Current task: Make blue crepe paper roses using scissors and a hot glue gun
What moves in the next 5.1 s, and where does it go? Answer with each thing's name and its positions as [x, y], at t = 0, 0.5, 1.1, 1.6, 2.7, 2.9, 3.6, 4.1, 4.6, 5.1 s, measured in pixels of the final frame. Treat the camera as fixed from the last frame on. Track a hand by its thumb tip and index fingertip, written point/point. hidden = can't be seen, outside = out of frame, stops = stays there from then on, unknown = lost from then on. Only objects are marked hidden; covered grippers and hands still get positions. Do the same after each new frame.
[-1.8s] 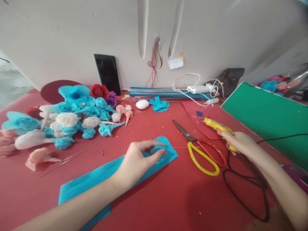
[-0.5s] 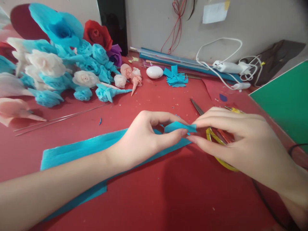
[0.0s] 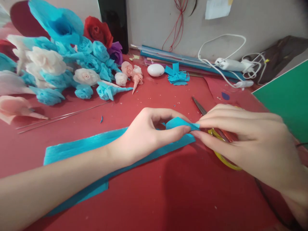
blue paper rose bud on wire stem: [180, 124] [177, 122] [176, 122] [178, 122] [217, 78] [233, 69] outside hidden outside outside
left hand: [190, 129]/[191, 131] [192, 127]/[190, 132] [191, 126]/[184, 135] [188, 126]/[191, 129] [187, 123]/[187, 126] [208, 121]/[210, 122] [274, 106]/[260, 120] [247, 124]/[243, 131] [272, 68]/[252, 67] [267, 82]/[249, 80]
right hand: [197, 126]/[197, 133] [198, 130]/[195, 132] [195, 129]/[195, 131] [206, 121]/[205, 125] [221, 93]/[216, 107] [237, 88]/[226, 99] unknown

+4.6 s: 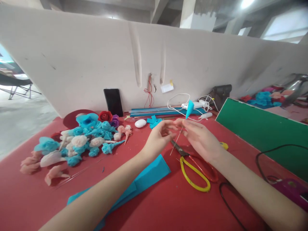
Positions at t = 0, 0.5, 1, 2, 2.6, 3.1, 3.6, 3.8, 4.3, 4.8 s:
blue paper rose bud on wire stem: [190, 108] [189, 112] [214, 100] [179, 115] [168, 150] [167, 155] [167, 130] [163, 141] [160, 150] [154, 143]
left hand: [179, 128]/[178, 124] [180, 133]/[180, 130] [173, 137]/[174, 134] [147, 126]/[147, 124] [175, 191]/[189, 156] [176, 161]/[184, 164] [147, 142]/[149, 135] [146, 143]/[147, 136] [135, 167]/[141, 168] unknown
right hand: [182, 119]/[176, 122] [180, 122]/[174, 119] [206, 103]/[204, 105] [180, 126]/[178, 130] [185, 171]/[198, 188] [171, 177]/[180, 195] [172, 141]/[176, 151] [167, 151]/[174, 161] [164, 158]/[171, 167] [161, 154]/[168, 165]

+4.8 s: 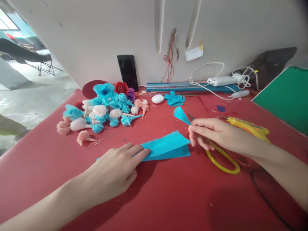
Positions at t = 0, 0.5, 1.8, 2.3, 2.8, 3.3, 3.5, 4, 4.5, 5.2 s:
blue paper rose bud on wire stem: [181, 116] [154, 208] [155, 203] stops
long folded blue crepe paper strip: [143, 155] [146, 153] [150, 153] [146, 149] stops
blue crepe paper petal: hidden hidden [152, 172] [156, 170] [156, 171] [157, 169] [157, 170] [156, 169] [148, 169] [148, 163]
right hand: [187, 129]/[193, 141] [185, 193]/[184, 213] [183, 195]/[175, 203] [189, 193]/[178, 203] [187, 192]/[178, 201] [188, 195]/[180, 205] [188, 193]/[182, 206] [185, 189]/[179, 201] [186, 191]/[179, 201] [187, 190]/[176, 199]

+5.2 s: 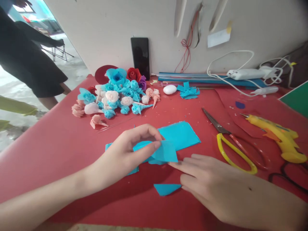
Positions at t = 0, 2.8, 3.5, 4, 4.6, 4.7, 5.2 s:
blue paper rose bud on wire stem: [167, 189] [198, 126] [164, 161] [164, 161] [209, 115] [211, 113] [219, 100]
blue crepe paper petal: [161, 151] [226, 100] [197, 92] [186, 98] [223, 86] [228, 82] [221, 77]
left hand: [161, 144]/[161, 148] [240, 121]/[239, 123] [198, 94]/[201, 91] [183, 100]/[190, 93] [213, 104]/[249, 95] [219, 104]/[257, 94] [234, 109]/[263, 84]
right hand: [197, 182]/[185, 189] [256, 139]/[246, 150] [192, 137]/[193, 128] [184, 167]/[185, 173] [222, 129]/[213, 139] [223, 129]/[214, 136] [226, 125]/[225, 127]

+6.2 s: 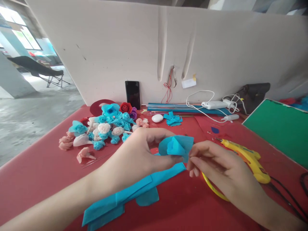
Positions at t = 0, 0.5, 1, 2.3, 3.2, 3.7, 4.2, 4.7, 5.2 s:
blue paper rose bud on wire stem: [176, 148] [177, 149] [199, 152] [191, 153] [190, 154] [188, 160] stops
blue crepe paper petal: [179, 142] [186, 148] [206, 144] [202, 150] [196, 146] [198, 156] [199, 153] [198, 152] [197, 152]
left hand: [184, 158]/[191, 162] [181, 158]/[194, 160] [203, 175]/[208, 169] [196, 162]/[202, 168] [187, 163]/[193, 172] [194, 175]/[196, 179] [194, 174]/[196, 179] [194, 171]/[199, 180] [192, 169]/[192, 173]
right hand: [191, 158]/[191, 162] [189, 163]/[186, 160] [198, 162]/[196, 161] [194, 157]/[187, 148] [192, 163]/[190, 171] [190, 170]/[187, 178] [192, 168]/[193, 177] [195, 168]/[194, 170] [191, 167]/[190, 160]

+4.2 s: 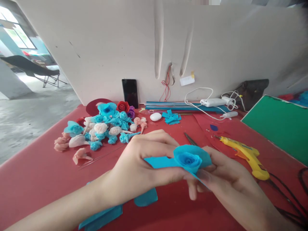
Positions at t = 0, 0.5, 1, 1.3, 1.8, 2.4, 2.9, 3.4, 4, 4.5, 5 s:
blue paper rose bud on wire stem: [188, 160] [187, 159] [187, 160] [185, 157] [183, 160] [185, 180] [185, 179] [187, 181] [187, 177] [188, 176] [179, 176]
blue crepe paper petal: [197, 153] [196, 151] [195, 151] [195, 150] [193, 153] [193, 170] [194, 170] [195, 170] [196, 167] [196, 165] [192, 171]
left hand: [192, 175]/[194, 180] [191, 172]/[197, 182] [190, 170]/[190, 174] [192, 166]/[190, 168] [206, 180]/[193, 172] [206, 188]/[194, 185] [209, 191]/[196, 190] [206, 188]/[191, 187] [208, 188]/[199, 186] [207, 189]/[196, 186] [205, 194]/[201, 172]
right hand: [190, 169]/[191, 178] [193, 168]/[192, 170] [189, 167]/[188, 160] [189, 167]/[186, 161] [191, 169]/[179, 162] [193, 183]/[198, 183] [189, 179]/[188, 184] [198, 178]/[188, 175] [196, 180]/[188, 180] [197, 180]/[188, 176] [199, 181]/[199, 187]

